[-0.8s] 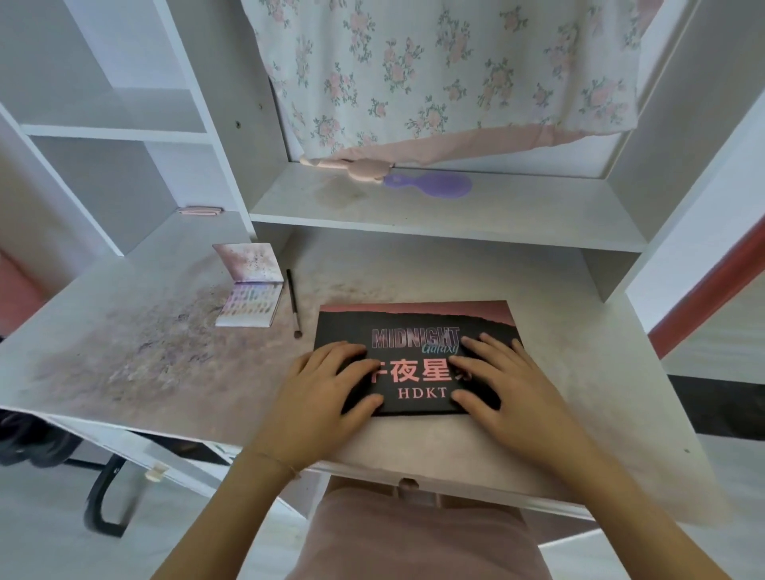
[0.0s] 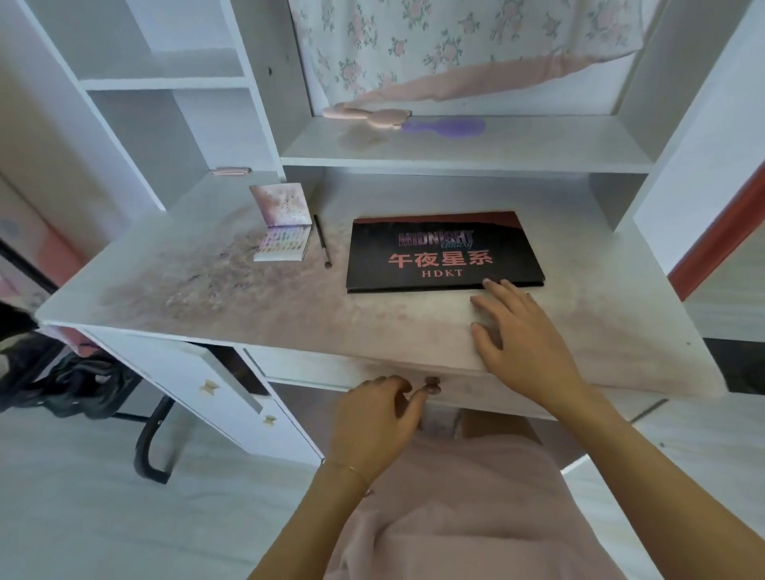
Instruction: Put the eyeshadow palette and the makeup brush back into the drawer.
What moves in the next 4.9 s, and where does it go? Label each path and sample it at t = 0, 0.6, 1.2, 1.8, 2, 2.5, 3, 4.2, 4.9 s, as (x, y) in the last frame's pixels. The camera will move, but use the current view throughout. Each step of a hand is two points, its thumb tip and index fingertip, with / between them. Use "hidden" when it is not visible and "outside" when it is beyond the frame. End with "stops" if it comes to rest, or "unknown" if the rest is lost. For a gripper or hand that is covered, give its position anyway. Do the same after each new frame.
large black eyeshadow palette: (442, 251) (442, 251) (442, 251) (442, 251) (442, 251) (442, 251) (432, 252) (372, 385) (276, 467)
wide white desk drawer: (433, 385) (429, 409) (419, 467) (424, 498) (424, 499) (429, 478) stops
left hand: (427, 384)/(412, 400) (432, 412)/(417, 450) (436, 486)/(438, 473) (416, 476)/(370, 488) (410, 488)/(385, 499) (409, 370)/(418, 364) (397, 285)/(365, 258) (270, 352)/(286, 365) (174, 415)/(191, 432)
right hand: (472, 322)/(472, 291) (477, 317)/(477, 281) (484, 320)/(480, 288) (487, 321)/(481, 297) (488, 321)/(480, 296) (512, 270)/(511, 245) (466, 240)/(478, 206) (385, 364)/(375, 324) (257, 439)/(239, 405)

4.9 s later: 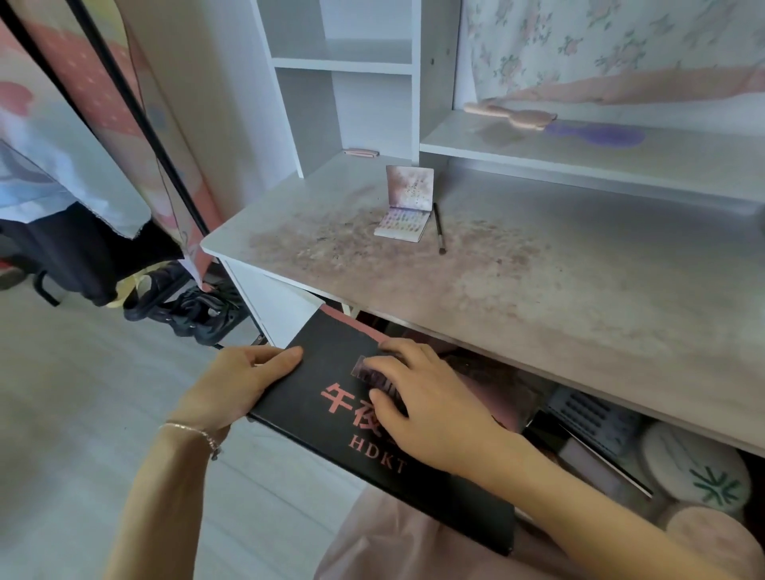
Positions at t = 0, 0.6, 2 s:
large black eyeshadow palette: (382, 413) (479, 389) hidden
wide white desk drawer: (538, 502) (538, 502) (527, 417)
left hand: (303, 344)/(312, 363) (413, 353)/(401, 360) (436, 326)/(436, 305)
right hand: (369, 384)/(355, 351) (450, 412)/(443, 378) (501, 372)/(502, 355)

